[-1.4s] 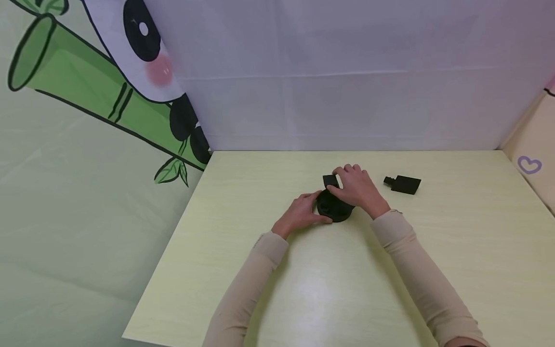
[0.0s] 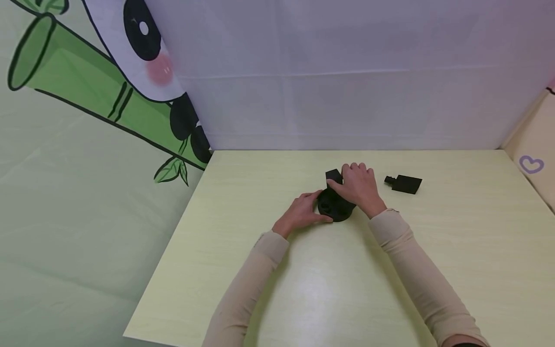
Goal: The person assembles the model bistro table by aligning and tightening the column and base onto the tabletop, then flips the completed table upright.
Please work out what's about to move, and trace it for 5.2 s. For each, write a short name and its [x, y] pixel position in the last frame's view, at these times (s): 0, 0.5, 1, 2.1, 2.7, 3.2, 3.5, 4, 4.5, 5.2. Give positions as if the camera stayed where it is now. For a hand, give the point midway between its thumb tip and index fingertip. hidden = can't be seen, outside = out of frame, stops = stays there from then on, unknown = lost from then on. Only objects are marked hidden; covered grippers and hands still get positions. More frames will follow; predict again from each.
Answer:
round black tabletop: [336, 205] [335, 205] [338, 202] [332, 212] [334, 208] [341, 199] [340, 200] [340, 199] [340, 199] [343, 195]
black table leg: [334, 179] [335, 178] [339, 175] [341, 169] stops
black table leg: [404, 184] [404, 184] [404, 184] [403, 194] [366, 175] [347, 181] [342, 183] [335, 187] [339, 182] [344, 180]
right hand: [329, 180] [327, 174] [331, 172] [404, 197] [364, 173] [333, 185] [329, 187] [324, 185] [328, 182] [336, 183]

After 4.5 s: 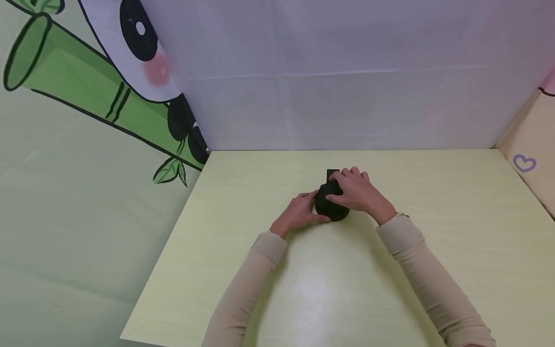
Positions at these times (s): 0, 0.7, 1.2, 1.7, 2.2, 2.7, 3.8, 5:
black table leg: [330, 191] [336, 189] [328, 200] [325, 202] [327, 200] [320, 200] [318, 199] [320, 194]
right hand: [321, 189] [328, 190] [323, 201] [318, 204] [319, 202] [314, 201] [311, 197] [313, 193]

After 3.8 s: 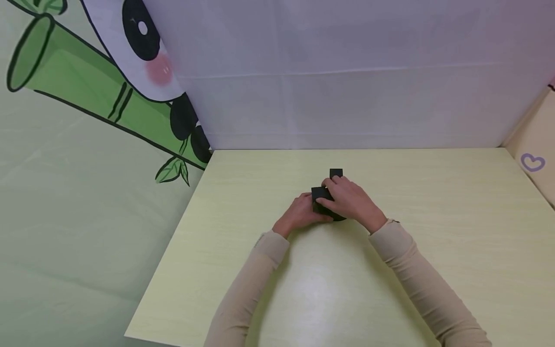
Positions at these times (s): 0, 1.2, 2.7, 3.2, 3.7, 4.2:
right hand: [314, 195] [316, 191] [324, 188] [326, 194] stops

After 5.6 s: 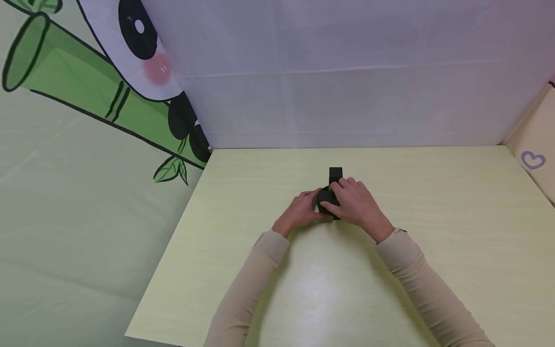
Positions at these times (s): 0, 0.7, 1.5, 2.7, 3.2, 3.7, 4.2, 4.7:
round black tabletop: [333, 204] [334, 204] [333, 205] [333, 205] [335, 203] [336, 203] [336, 203] [337, 194]
black table leg: [336, 174] [336, 174] [336, 174] [336, 174] [336, 174] [336, 179] [336, 179] [339, 192]
black table leg: [326, 197] [323, 197] [322, 196] [322, 196] [322, 198] [321, 197] [321, 197] [321, 178]
black table leg: hidden hidden hidden hidden [350, 197] [352, 198] [351, 198] [349, 174]
right hand: [320, 199] [319, 200] [313, 196] [312, 195] [346, 177] [345, 209] [343, 213] [350, 200]

